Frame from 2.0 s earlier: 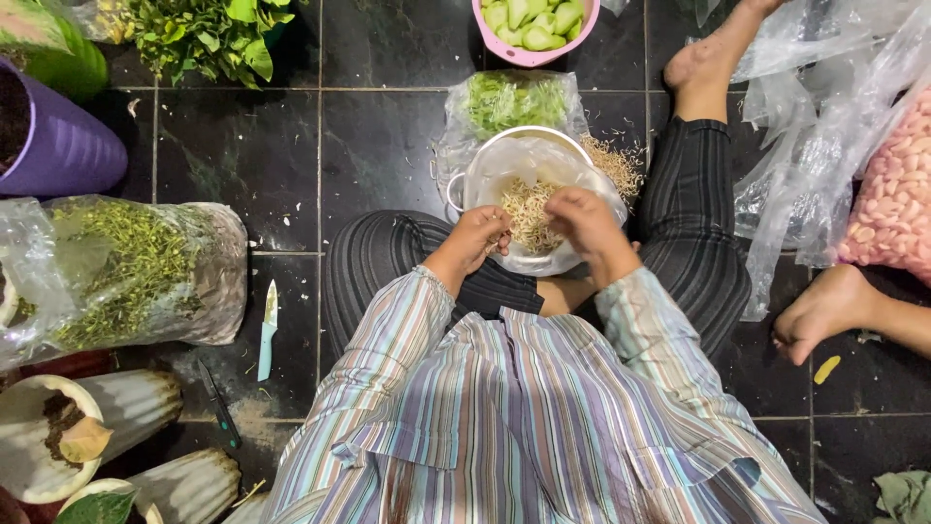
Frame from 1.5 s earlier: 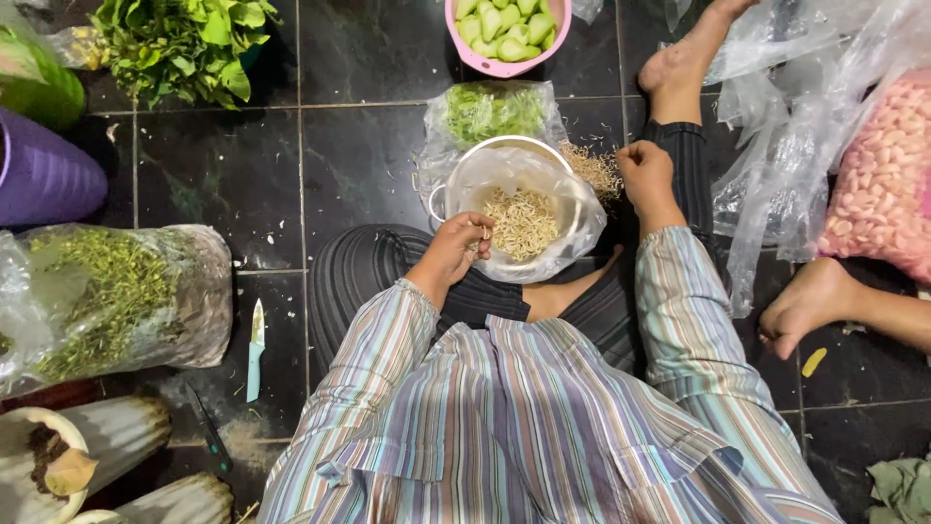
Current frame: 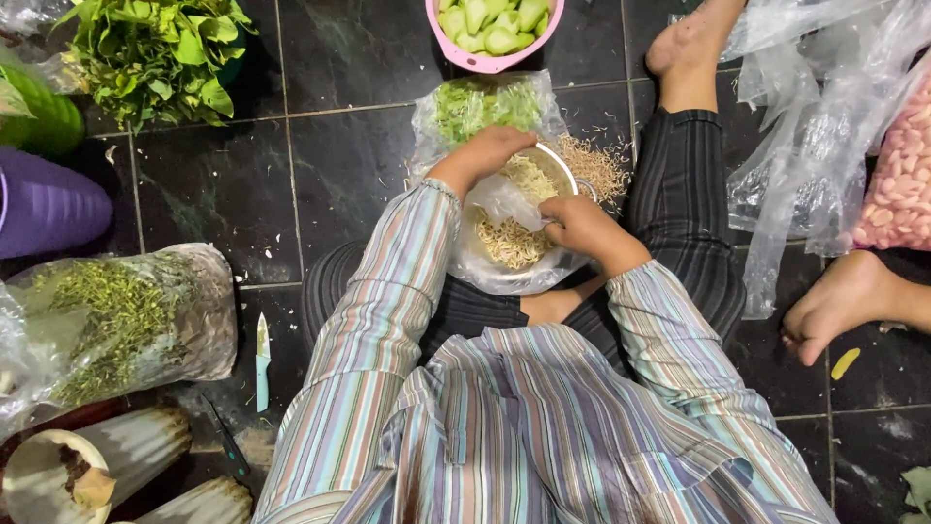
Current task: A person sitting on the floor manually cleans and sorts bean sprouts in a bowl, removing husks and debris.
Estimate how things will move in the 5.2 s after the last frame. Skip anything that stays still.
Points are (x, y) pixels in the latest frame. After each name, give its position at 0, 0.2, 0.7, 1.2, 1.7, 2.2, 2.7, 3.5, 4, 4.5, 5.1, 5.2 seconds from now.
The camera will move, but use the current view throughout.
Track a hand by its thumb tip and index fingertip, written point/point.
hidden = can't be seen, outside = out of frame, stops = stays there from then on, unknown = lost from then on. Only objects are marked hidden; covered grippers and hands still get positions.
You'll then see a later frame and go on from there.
left hand: (541, 133)/(534, 146) (526, 174)/(502, 125) (462, 214)/(453, 210) (461, 222)/(452, 214) (462, 235)/(467, 210) (482, 260)/(470, 188) (494, 247)/(491, 215) (494, 244)/(488, 244) (481, 232)/(482, 230) (474, 239)/(482, 232) (494, 247)/(491, 233) (493, 246)/(493, 236)
right hand: (553, 231)/(541, 221) (569, 183)/(566, 170) (585, 182)/(580, 174) (532, 231)/(536, 230) (570, 210)/(583, 183) (520, 234)/(513, 213) (516, 227)/(516, 229) (495, 241)/(501, 241) (529, 215)/(529, 206) (498, 230)/(502, 225) (502, 231)/(502, 234) (502, 231)/(503, 233)

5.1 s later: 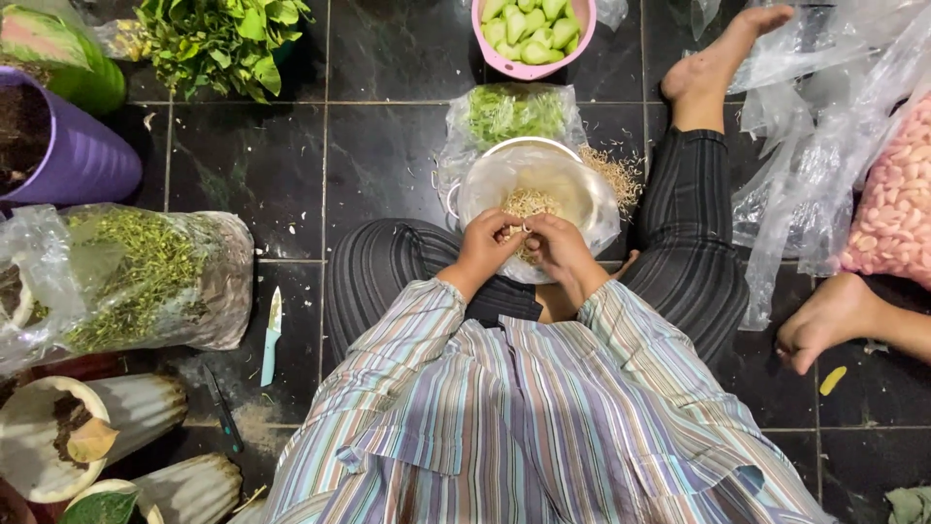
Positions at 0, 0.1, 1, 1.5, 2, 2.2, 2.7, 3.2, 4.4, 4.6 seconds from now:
left hand: (522, 235)/(521, 221) (523, 233)/(524, 223) (512, 228)/(512, 225) (497, 218)/(503, 213) (521, 228)/(519, 218) (519, 231)/(518, 223) (523, 242)/(521, 236) (503, 215)/(507, 220) (527, 234)/(524, 223) (522, 233)/(520, 227)
right hand: (530, 221)/(530, 224) (531, 220)/(530, 224) (542, 209)/(542, 211) (530, 228)/(531, 224) (528, 220)/(527, 222) (524, 222)/(524, 222) (520, 226)/(523, 223) (553, 209)/(550, 211) (527, 224)/(530, 221) (523, 226)/(527, 225)

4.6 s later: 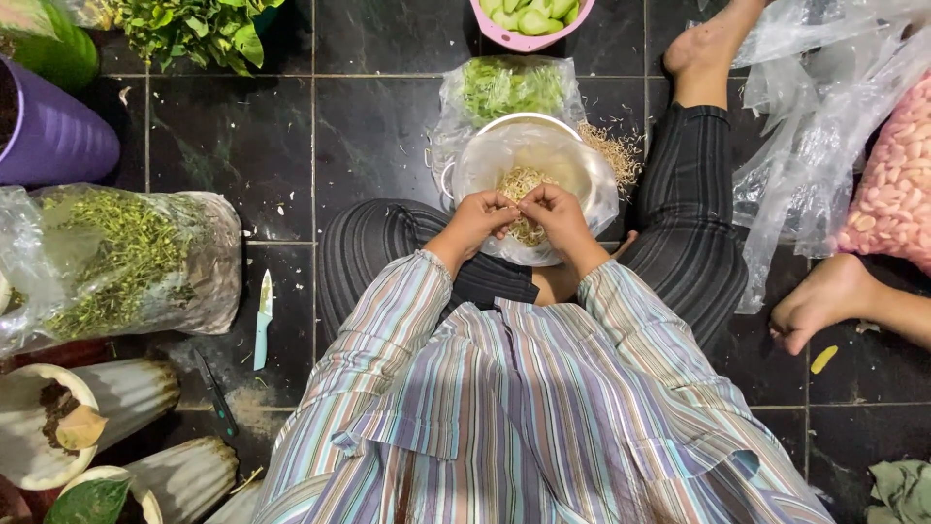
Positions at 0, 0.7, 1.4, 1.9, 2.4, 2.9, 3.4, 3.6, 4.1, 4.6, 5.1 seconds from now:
left hand: (518, 212)/(516, 207) (502, 196)/(505, 200) (519, 208)/(518, 204) (506, 206)/(511, 200) (517, 209)/(518, 196) (518, 217)/(516, 207) (515, 218)/(516, 213) (510, 208)/(510, 202) (511, 203)/(508, 198) (514, 208)/(510, 202) (494, 193)/(495, 193)
right hand: (519, 206)/(523, 204) (536, 210)/(540, 206) (525, 209)/(526, 210) (540, 205)/(548, 200) (529, 212)/(531, 207) (522, 212)/(523, 206) (524, 204)/(524, 207) (608, 155)/(602, 159) (520, 212)/(518, 203) (521, 211)/(521, 209) (541, 194)/(545, 182)

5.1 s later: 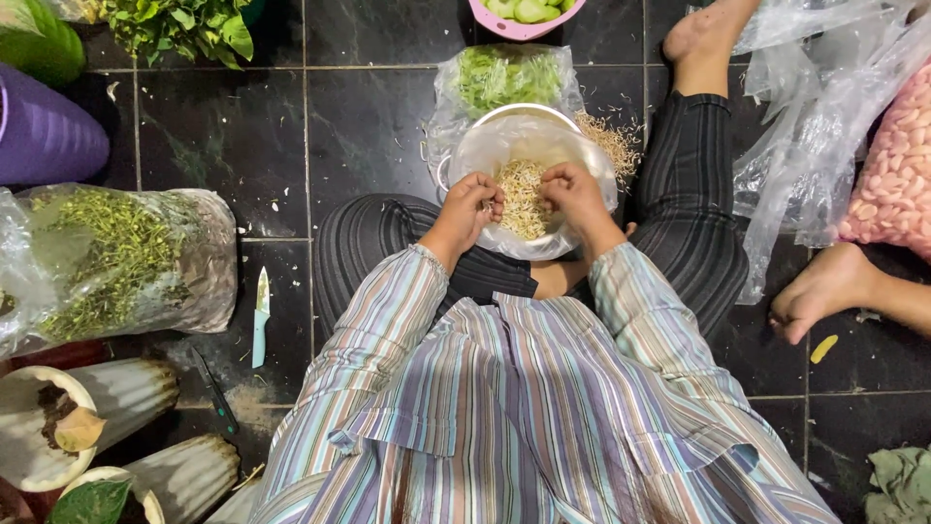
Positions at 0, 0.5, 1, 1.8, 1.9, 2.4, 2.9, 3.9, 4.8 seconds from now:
left hand: (493, 188)/(494, 187) (498, 191)/(498, 191) (501, 191)/(501, 190) (514, 196)/(511, 196) (507, 191)/(505, 193) (511, 201)/(509, 196) (494, 193)/(496, 189) (496, 196)/(500, 192) (508, 205)/(509, 205)
right hand: (542, 188)/(546, 175) (527, 190)/(531, 188) (526, 192)/(529, 189) (514, 196)/(516, 191) (525, 184)/(520, 184) (521, 190)/(522, 191) (561, 174)/(562, 165) (530, 178)/(531, 176) (514, 202)/(517, 197)

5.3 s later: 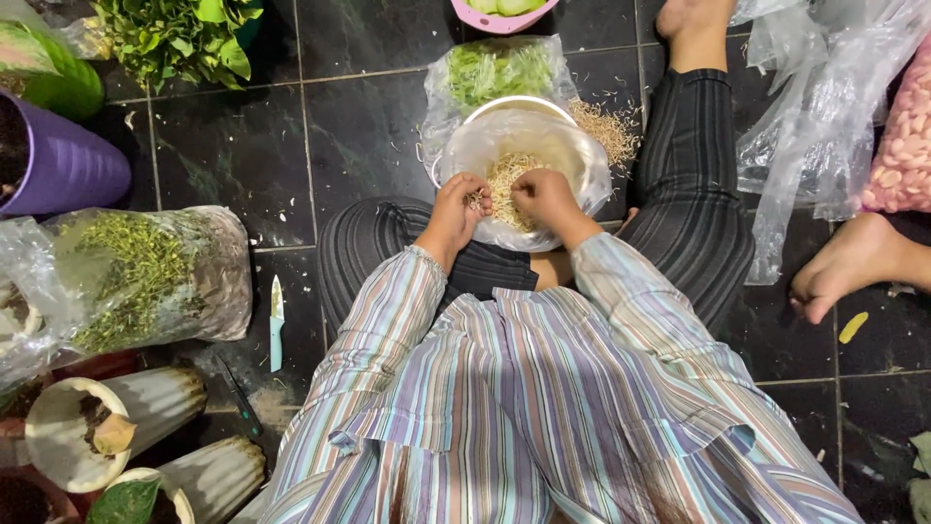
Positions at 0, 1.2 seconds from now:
left hand: (477, 179)/(480, 182) (497, 190)/(498, 185)

